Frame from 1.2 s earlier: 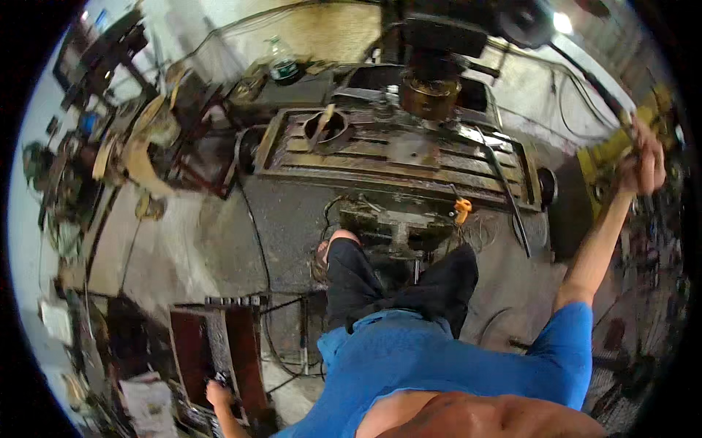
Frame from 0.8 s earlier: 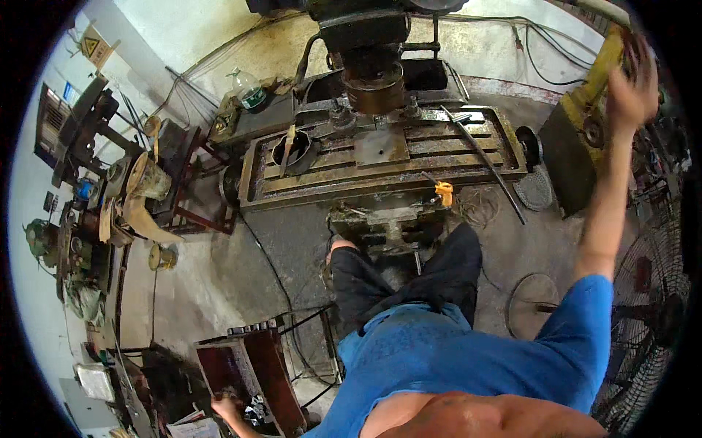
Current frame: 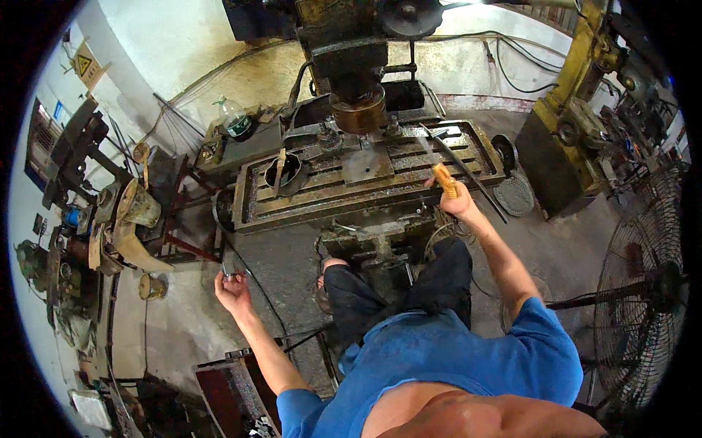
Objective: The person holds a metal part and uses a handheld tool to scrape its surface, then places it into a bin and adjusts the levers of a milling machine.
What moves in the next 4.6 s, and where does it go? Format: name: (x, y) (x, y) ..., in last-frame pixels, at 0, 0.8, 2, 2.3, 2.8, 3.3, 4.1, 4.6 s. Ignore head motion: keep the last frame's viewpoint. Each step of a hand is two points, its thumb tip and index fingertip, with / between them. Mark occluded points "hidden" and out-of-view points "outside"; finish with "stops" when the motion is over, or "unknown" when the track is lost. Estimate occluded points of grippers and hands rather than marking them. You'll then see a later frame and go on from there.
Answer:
yellow-handled scraper tool: (442, 175) (320, 259) (428, 192) (423, 202) stops
small metal part: (228, 270) (271, 247) (360, 160) (363, 149) stops
long milling machine feed lever: hidden outside outside outside outside (508, 46) (506, 60) (502, 66)
left hand: (220, 274)/(224, 275) (259, 248)/(262, 248) (364, 167)/(359, 157) (366, 158)/(363, 150) (364, 152)/(353, 148) stops
right hand: (436, 205)/(429, 187) (357, 274)/(359, 262) (442, 203)/(435, 196) (432, 216)/(434, 211) (518, 108)/(511, 82) (576, 95)/(563, 77) (553, 109)/(553, 105) (548, 120)/(550, 115)

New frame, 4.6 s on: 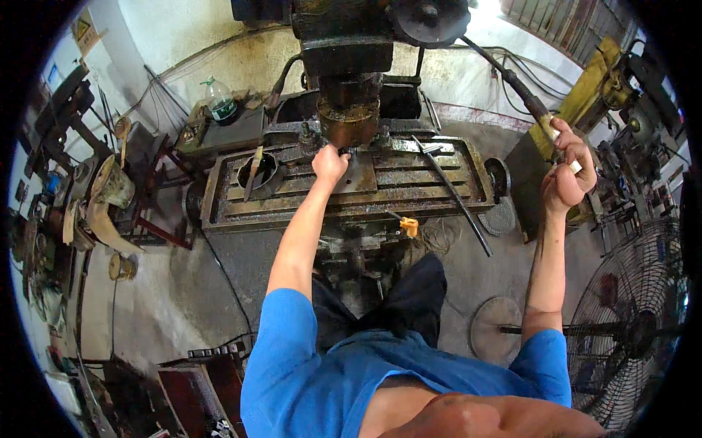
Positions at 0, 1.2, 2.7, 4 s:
long milling machine feed lever: (529, 99) (530, 97) (510, 108) (565, 49)
wooden-handled oil brush: (253, 172) (318, 154) (343, 161) (343, 153)
left hand: (349, 154)/(337, 155) (302, 162)/(302, 160) (328, 170)/(327, 167) (328, 160)/(327, 158)
right hand: (564, 167)/(567, 161) (568, 158)/(566, 155) (536, 181)/(538, 178) (615, 61)/(611, 66)

